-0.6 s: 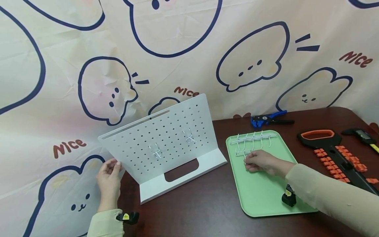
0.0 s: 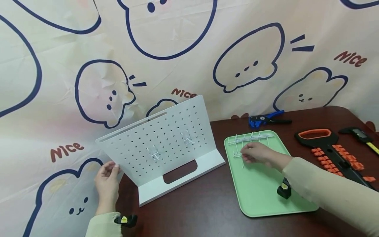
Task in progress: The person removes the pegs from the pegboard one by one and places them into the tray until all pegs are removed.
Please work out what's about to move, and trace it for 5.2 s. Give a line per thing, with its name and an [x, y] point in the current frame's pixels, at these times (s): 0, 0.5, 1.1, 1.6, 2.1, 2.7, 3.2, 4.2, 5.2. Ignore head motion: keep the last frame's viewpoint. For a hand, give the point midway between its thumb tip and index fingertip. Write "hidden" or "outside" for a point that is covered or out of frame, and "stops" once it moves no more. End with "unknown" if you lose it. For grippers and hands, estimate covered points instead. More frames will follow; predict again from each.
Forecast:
white metal peg hook: [187, 138] [187, 138] [187, 138] [188, 139] [189, 142] [225, 133] [248, 138] [252, 153] hidden
right hand: [237, 153] [215, 143] [196, 139] [188, 141] [187, 149] [223, 142] [246, 145] [249, 161] [232, 156]

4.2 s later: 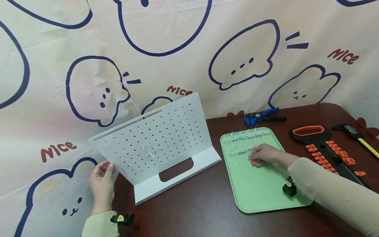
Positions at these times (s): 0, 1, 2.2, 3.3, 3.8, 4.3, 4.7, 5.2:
white metal peg hook: [150, 153] [150, 153] [150, 153] [151, 153] [167, 148] [203, 142] [225, 137] [256, 135]
right hand: [245, 159] [228, 153] [169, 145] [148, 158] [165, 155] [202, 148] [225, 144] [254, 139]

